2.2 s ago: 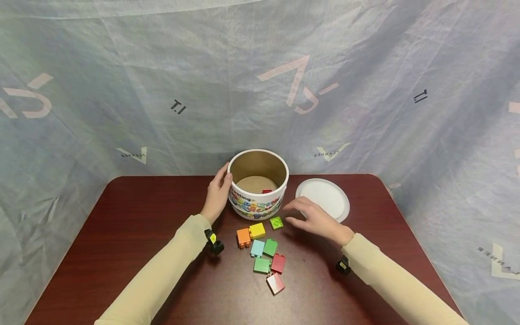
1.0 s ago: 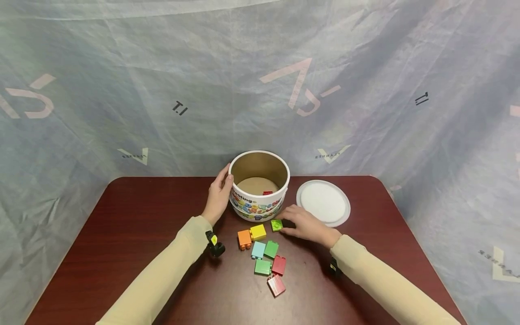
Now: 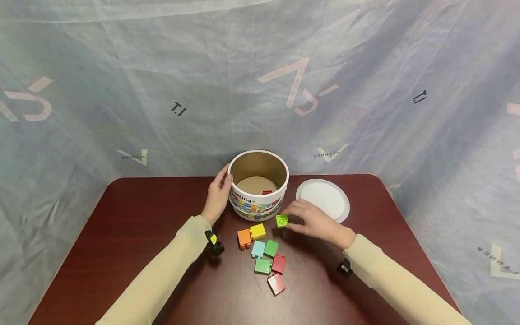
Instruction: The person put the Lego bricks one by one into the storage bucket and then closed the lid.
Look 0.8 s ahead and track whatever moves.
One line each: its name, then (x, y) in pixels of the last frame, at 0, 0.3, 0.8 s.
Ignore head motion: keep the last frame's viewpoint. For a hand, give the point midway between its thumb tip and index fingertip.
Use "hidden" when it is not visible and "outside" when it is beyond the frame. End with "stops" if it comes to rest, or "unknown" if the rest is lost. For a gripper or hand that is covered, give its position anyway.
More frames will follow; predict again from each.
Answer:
lime green Lego brick: (282, 220) (282, 216) (279, 197)
right hand: (284, 223) (285, 218) (282, 201)

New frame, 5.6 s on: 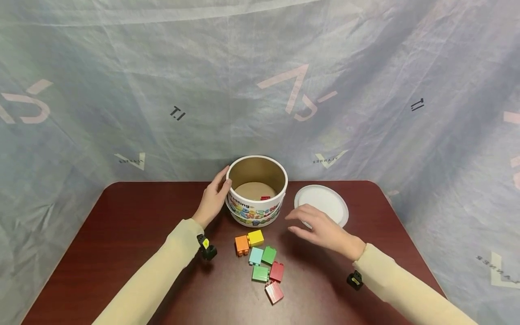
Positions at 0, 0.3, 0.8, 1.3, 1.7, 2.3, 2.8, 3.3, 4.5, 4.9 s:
red Lego brick: (276, 272) (276, 272) (276, 272) (276, 272) (276, 271) (275, 270) (277, 269) (282, 264) (287, 255) (287, 246)
right hand: (289, 226) (285, 239) (283, 252) (280, 270) (278, 273) (274, 273) (277, 272) (282, 266) (289, 257) (290, 248)

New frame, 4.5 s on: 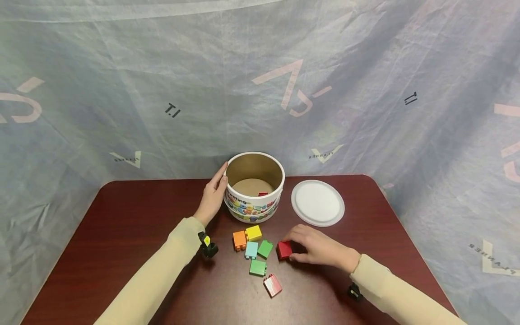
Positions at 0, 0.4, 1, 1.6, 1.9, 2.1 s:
red Lego brick: (284, 249) (285, 240) (287, 227) (285, 209) (281, 198) (278, 189)
right hand: (287, 251) (287, 243) (289, 228) (287, 210) (283, 200) (281, 191)

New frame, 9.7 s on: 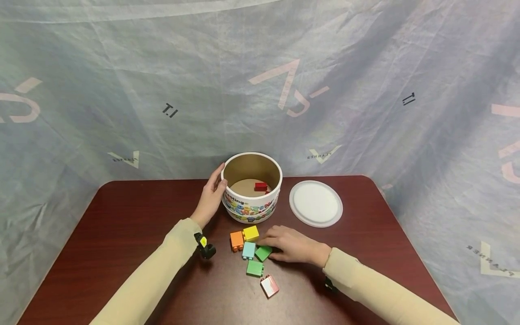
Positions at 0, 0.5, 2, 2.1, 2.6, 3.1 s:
green Lego brick: (263, 253) (267, 253) (276, 227) (276, 224) (276, 210) (270, 188)
right hand: (262, 251) (269, 253) (280, 229) (280, 226) (280, 212) (275, 190)

